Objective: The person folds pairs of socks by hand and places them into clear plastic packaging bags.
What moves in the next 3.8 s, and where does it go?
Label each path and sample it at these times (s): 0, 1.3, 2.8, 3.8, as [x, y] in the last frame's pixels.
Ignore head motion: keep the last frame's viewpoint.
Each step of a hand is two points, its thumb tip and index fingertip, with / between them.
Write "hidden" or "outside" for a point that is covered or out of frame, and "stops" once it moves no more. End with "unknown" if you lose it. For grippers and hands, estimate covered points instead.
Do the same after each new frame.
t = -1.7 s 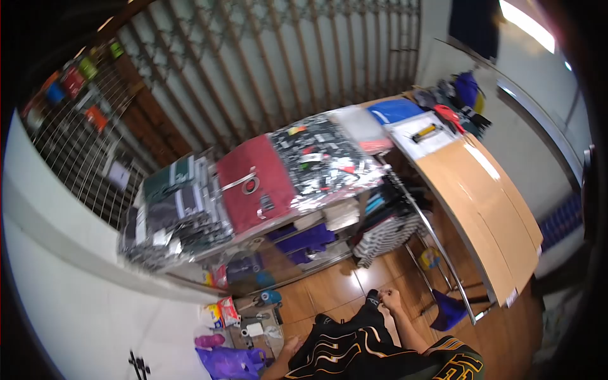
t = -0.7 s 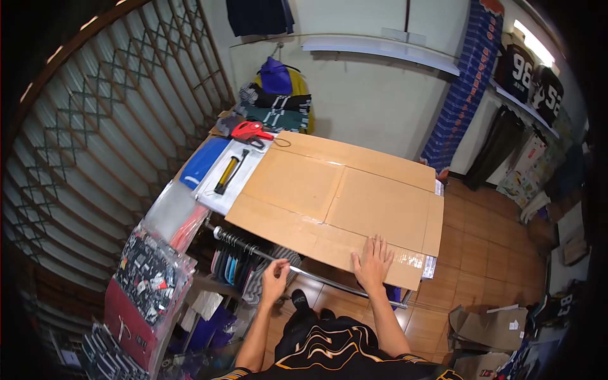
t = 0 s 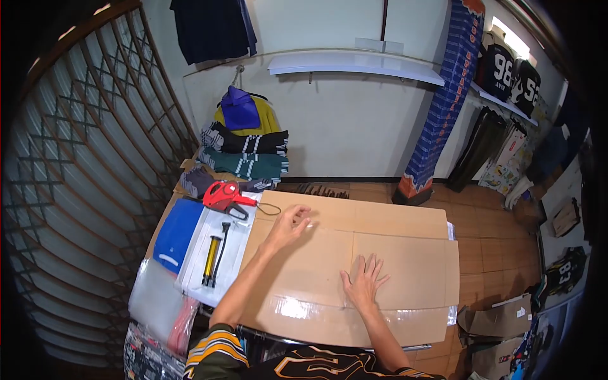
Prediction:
black and grey striped sock: [247, 142] [252, 139] [353, 267] [335, 290]
left hand: [308, 218]/[307, 210] [267, 131]/[267, 127] [374, 288]/[377, 268] [307, 224]/[304, 211]
right hand: [344, 275]/[363, 258] [339, 273]/[361, 254] [396, 302]/[394, 298] [380, 275]/[400, 261]

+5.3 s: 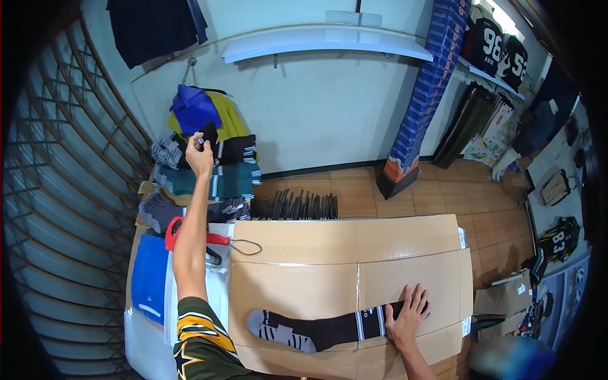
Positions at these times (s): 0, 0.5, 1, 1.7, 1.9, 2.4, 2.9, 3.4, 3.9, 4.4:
black and grey striped sock: [195, 144] [152, 198] [316, 350] [331, 330] [328, 327] [339, 336] [363, 334] [369, 333] stops
left hand: [207, 140]/[202, 134] [116, 172]/[107, 165] [327, 361]/[327, 360] [266, 311]/[241, 304] [266, 309]/[241, 298] [267, 327]/[257, 317] [305, 349]/[298, 339] [311, 349]/[306, 341] [305, 348]/[297, 340] [299, 346]/[291, 339]
right hand: [388, 308]/[410, 288] [387, 308]/[408, 288] [401, 312]/[419, 290] [392, 341]/[407, 320] [390, 340]/[402, 318] [394, 334]/[399, 325] [429, 307]/[434, 294] [438, 304]/[445, 288] stops

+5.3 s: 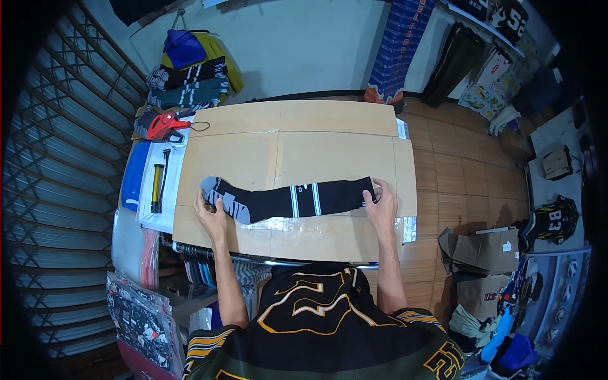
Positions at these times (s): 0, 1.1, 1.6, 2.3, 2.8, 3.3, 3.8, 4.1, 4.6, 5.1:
black and grey striped sock: [285, 203] [285, 203] [285, 203] [281, 202] [268, 203] [262, 205] [263, 205] [260, 204] [283, 203] [285, 203]
black and grey striped sock: [285, 201] [286, 200] [285, 198] [281, 201] [266, 203] [260, 205] [261, 205] [258, 205] [283, 203] [285, 203]
left hand: [218, 199]/[201, 189] [310, 223]/[299, 181] [319, 214]/[316, 192] [318, 213]/[317, 186] [253, 204]/[238, 190] [241, 208]/[205, 201] [241, 207]/[205, 202] [241, 203]/[221, 197] [270, 222]/[269, 207] [287, 221]/[286, 208]
right hand: [365, 193]/[376, 180] [359, 198]/[376, 186] [357, 199]/[375, 188] [344, 194]/[359, 184] [284, 208]/[300, 184] [288, 223]/[284, 192] [286, 223]/[286, 190] [293, 221]/[294, 188] [295, 221]/[304, 182] [299, 217]/[298, 192]

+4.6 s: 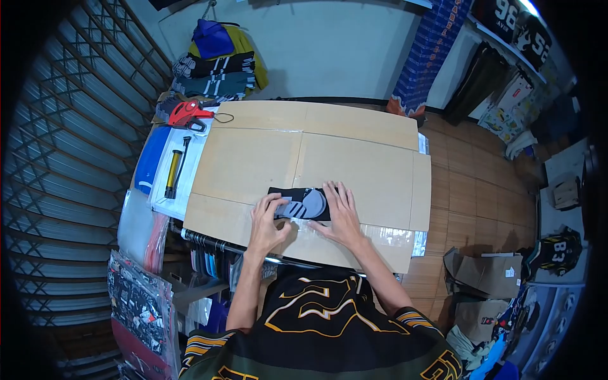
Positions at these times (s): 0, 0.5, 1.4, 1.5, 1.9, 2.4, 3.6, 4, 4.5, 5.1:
clear plastic bag with white header: hidden hidden hidden hidden hidden hidden [232, 334] [233, 323] [220, 340] [234, 349]
left hand: [285, 220]/[286, 206] [302, 221]/[302, 209] [222, 308]/[219, 304] [215, 314]/[213, 311] [200, 317]/[200, 319] [199, 310]/[197, 314] [220, 341]/[220, 334] [209, 338]/[204, 334] [210, 350]/[205, 344] [226, 352]/[221, 346]
right hand: [310, 222]/[324, 185] [314, 219]/[317, 194] [238, 295]/[235, 291] [234, 308]/[231, 304] [243, 336]/[241, 331] [253, 336]/[251, 330] [242, 326]/[239, 322] [272, 312]/[267, 308] [229, 337]/[232, 318] [235, 339]/[231, 326]

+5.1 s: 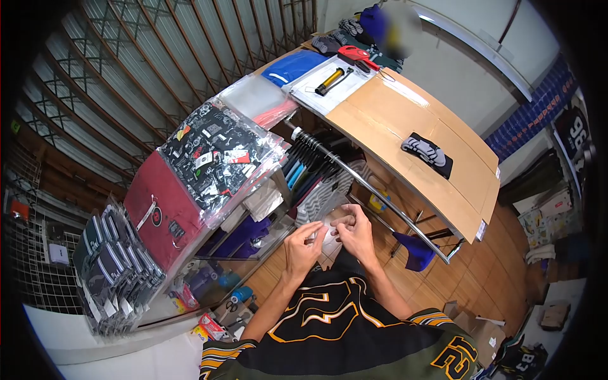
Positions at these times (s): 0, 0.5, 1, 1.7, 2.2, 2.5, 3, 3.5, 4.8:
black and grey striped sock: [427, 155] [427, 155] [427, 155] [427, 155] [427, 155] [425, 153] [448, 171] [457, 173] [442, 175]
black and grey striped sock: [427, 155] [427, 155] [427, 155] [427, 155] [427, 155] [425, 153] [448, 171] [457, 173] [442, 175]
clear plastic bag with white header: [332, 233] [336, 225] [343, 211] [384, 151] [395, 130] [394, 128] [416, 127] [428, 129] [427, 125]
left hand: [324, 230]/[321, 223] [329, 228]/[326, 224] [316, 206]/[335, 212] [362, 152]/[358, 152] [393, 158]/[382, 145] [392, 150]/[385, 144] [410, 156]/[407, 146] [427, 156]/[425, 147] [425, 153]/[423, 151]
right hand: [339, 222]/[342, 208] [345, 217]/[353, 218] [360, 211]/[368, 211] [415, 183]/[412, 178] [423, 160]/[421, 150] [426, 164]/[431, 142] [447, 179]/[457, 164] [460, 181]/[470, 171] [436, 178]/[440, 157]

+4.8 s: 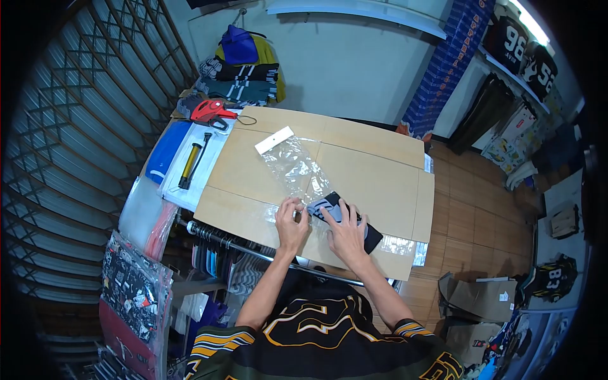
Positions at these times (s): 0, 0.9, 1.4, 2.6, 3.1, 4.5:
black and grey striped sock: [342, 218] [330, 213] [317, 199] [309, 189] [302, 179] [302, 175]
black and grey striped sock: [342, 218] [330, 213] [317, 199] [309, 189] [302, 179] [302, 175]
left hand: [305, 211]/[302, 210] [303, 213]/[286, 196] [303, 213]/[288, 195] [301, 222]/[292, 198] [300, 222]/[291, 197] [291, 209]/[283, 199]
right hand: [330, 232]/[325, 208] [324, 232]/[339, 210] [310, 216]/[324, 192] [318, 233]/[314, 211] [316, 227]/[311, 205] [332, 197]/[332, 194]

